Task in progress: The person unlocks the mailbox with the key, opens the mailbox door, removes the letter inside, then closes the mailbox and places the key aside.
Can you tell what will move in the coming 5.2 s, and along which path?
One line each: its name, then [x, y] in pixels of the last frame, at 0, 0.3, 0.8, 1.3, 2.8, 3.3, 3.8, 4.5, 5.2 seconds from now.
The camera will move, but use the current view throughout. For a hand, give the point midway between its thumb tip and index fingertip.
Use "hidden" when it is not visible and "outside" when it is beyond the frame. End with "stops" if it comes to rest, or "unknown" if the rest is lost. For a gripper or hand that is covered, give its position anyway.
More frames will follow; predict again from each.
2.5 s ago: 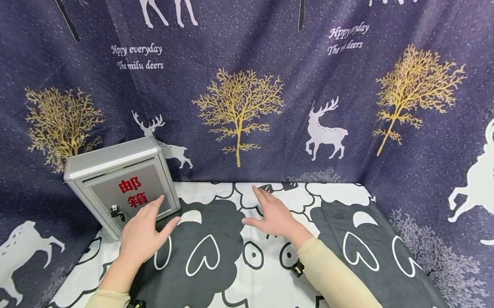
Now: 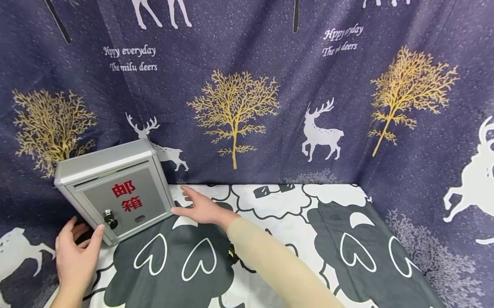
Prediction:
silver mailbox with red characters: [116, 191] [116, 191] [116, 190] [115, 190] [116, 191] [128, 189] [149, 184] [182, 178] [209, 177]
black-headed keys: [110, 221] [110, 221] [110, 221] [110, 221] [111, 222] [121, 219] [141, 212] [171, 204] [195, 201]
left hand: [83, 222] [86, 218] [82, 215] [80, 214] [81, 215] [93, 211] [116, 202] [149, 193] [175, 189]
right hand: [174, 197] [170, 194] [164, 191] [162, 183] [163, 181] [172, 181] [191, 178] [220, 176] [245, 178]

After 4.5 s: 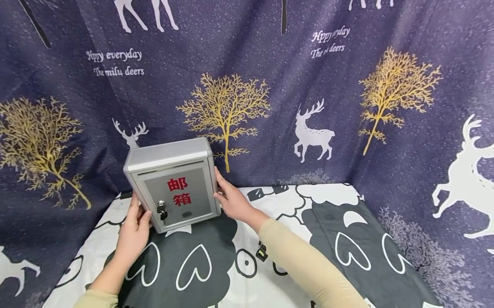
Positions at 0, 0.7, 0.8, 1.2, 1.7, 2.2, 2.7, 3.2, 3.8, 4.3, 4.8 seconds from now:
silver mailbox with red characters: [173, 184] [201, 182] [206, 182] [220, 181] [233, 181] [241, 180] [246, 179] stops
black-headed keys: [162, 211] [188, 207] [191, 206] [203, 204] [215, 204] [223, 202] [227, 201] stops
left hand: [139, 200] [167, 196] [171, 195] [186, 192] [198, 190] [207, 189] [211, 187] stops
right hand: [213, 181] [238, 182] [242, 182] [255, 183] [266, 185] [273, 184] [276, 184] [276, 185] [278, 181] [278, 180] [256, 190]

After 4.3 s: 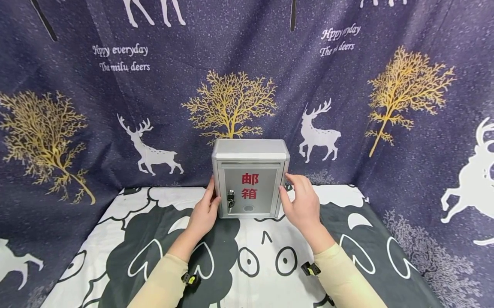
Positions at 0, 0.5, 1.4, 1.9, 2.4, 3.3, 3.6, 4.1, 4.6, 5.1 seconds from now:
right hand: [283, 180] [260, 190] [234, 198] [229, 200] stops

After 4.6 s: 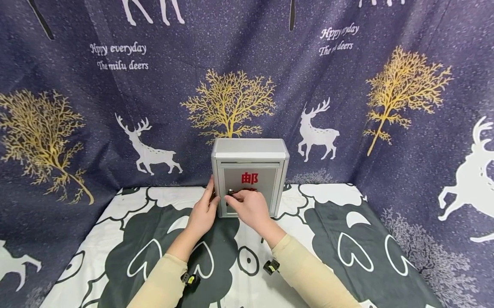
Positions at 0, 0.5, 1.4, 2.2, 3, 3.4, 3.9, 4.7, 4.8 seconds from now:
black-headed keys: [229, 196] [230, 196] [230, 196] [230, 197] [229, 204] [230, 207] [232, 211] [235, 217] [235, 218]
right hand: [227, 199] [226, 200] [227, 199] [227, 200] [228, 204] [229, 206] [230, 210] [234, 216] [234, 217]

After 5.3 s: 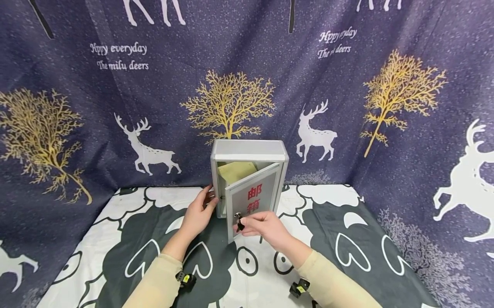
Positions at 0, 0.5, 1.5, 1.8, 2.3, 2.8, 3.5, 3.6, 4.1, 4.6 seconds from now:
black-headed keys: [240, 224] [246, 229] [261, 236] [267, 238] [279, 239] [288, 239] [296, 238] stops
left hand: [214, 192] [213, 192] [214, 192] [214, 192] [214, 192] [214, 192] [214, 192] [214, 192] [213, 191] [187, 173]
right hand: [239, 224] [244, 229] [258, 237] [264, 237] [275, 239] [287, 240] [293, 237] [292, 237] [297, 240] [296, 239]

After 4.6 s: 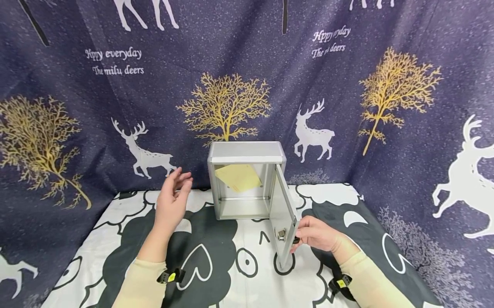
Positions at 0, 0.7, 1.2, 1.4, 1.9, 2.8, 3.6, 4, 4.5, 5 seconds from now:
left hand: [184, 175] [208, 183] [221, 190] [225, 191] [231, 194] [233, 188] [236, 182] [236, 180] [237, 179] [240, 183]

